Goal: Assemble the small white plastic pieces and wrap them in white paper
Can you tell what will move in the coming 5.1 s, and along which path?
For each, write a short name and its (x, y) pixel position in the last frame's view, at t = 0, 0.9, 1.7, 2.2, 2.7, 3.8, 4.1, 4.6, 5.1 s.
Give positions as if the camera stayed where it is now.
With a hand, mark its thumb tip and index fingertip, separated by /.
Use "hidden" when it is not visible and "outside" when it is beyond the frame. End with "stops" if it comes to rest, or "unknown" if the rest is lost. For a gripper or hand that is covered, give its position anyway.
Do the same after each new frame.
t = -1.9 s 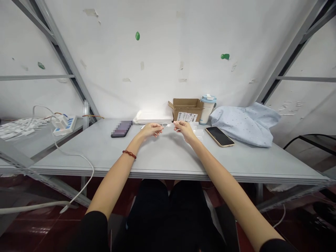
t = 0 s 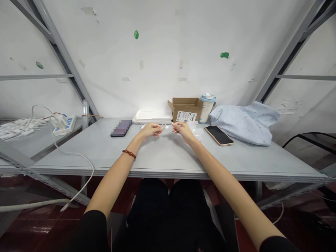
small white plastic piece: (167, 127) (166, 126) (166, 127) (167, 126) (147, 122) (147, 124) (147, 124) hidden hidden
small white plastic piece: hidden hidden hidden hidden hidden hidden (182, 126) (174, 126) (170, 126)
left hand: (165, 129)/(162, 131) (164, 128)/(162, 129) (164, 127)/(163, 130) (165, 127)/(163, 130) (144, 121)/(144, 123) (143, 124)/(144, 125) (145, 123)/(146, 123) (156, 122)/(156, 123) (166, 128)/(164, 130)
right hand: (170, 122)/(173, 127) (169, 122)/(174, 129) (169, 122)/(174, 128) (170, 120)/(174, 127) (177, 123)/(176, 124) (187, 130)/(183, 127) (187, 129)/(182, 125) (178, 121)/(177, 122) (172, 121)/(175, 123)

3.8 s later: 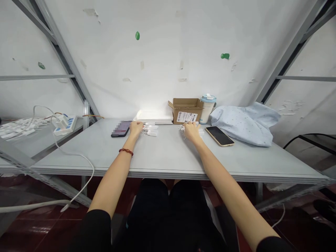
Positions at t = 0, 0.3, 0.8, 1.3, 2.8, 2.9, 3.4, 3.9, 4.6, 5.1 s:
small white plastic piece: hidden (183, 126) (175, 126) (170, 127) stops
left hand: (143, 125)/(145, 126) (145, 123)/(146, 124) (156, 123)/(157, 124) (167, 128)/(164, 131) (167, 131)/(165, 131) (167, 131)/(165, 131) (167, 131)/(165, 132) (166, 133)/(165, 133) (166, 128)/(165, 130) (167, 129)/(164, 132)
right hand: (187, 130)/(183, 127) (187, 130)/(183, 125) (179, 122)/(178, 123) (173, 122)/(175, 124) (172, 124)/(174, 125) (173, 124)/(174, 125) (172, 125)/(174, 126) (171, 127)/(172, 128) stops

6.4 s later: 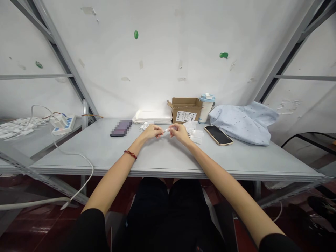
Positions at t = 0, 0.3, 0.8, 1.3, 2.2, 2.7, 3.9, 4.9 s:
small white plastic piece: (166, 130) (166, 129) (167, 127) (160, 123) (147, 124) (148, 124) hidden hidden
small white plastic piece: hidden hidden hidden hidden hidden hidden (181, 126) (164, 132)
left hand: (166, 132)/(163, 134) (166, 130)/(164, 132) (165, 126)/(163, 130) (158, 122)/(155, 125) (144, 124)/(143, 125) (144, 124)/(143, 123) (152, 121)/(152, 123) (163, 126)/(160, 129)
right hand: (166, 128)/(169, 129) (166, 126)/(169, 127) (168, 124)/(170, 125) (170, 125)/(172, 125) (190, 125)/(184, 122) (187, 131)/(182, 129) (184, 128)/(179, 126) (166, 133)/(162, 133)

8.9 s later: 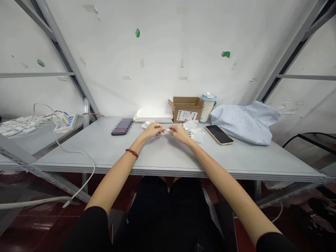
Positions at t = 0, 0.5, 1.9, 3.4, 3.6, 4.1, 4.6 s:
small white plastic piece: (167, 130) (167, 132) (166, 132) (150, 124) (149, 125) hidden hidden
left hand: (166, 129)/(164, 132) (166, 132)/(165, 134) (168, 132)/(164, 133) (151, 127)/(148, 127) stops
right hand: (168, 130)/(166, 133) (168, 132)/(166, 133) (169, 133)/(165, 132) (190, 125)/(185, 123) (191, 127)/(187, 124) (188, 130)/(186, 128) (188, 130)/(186, 128)

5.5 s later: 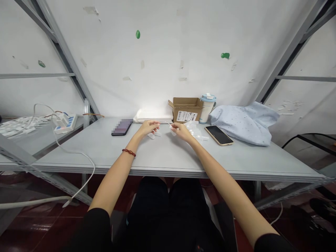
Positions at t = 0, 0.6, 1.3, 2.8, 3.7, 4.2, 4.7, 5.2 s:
small white plastic piece: (171, 126) (167, 130) (166, 131) (166, 131) (166, 130) (166, 130) (166, 130) (162, 124)
left hand: (162, 125)/(161, 125) (164, 128)/(162, 129) (165, 128)/(163, 129) (167, 129)/(164, 131) (167, 128)/(164, 131) (168, 129)/(164, 131) (167, 129)/(164, 131) (158, 122)/(155, 125)

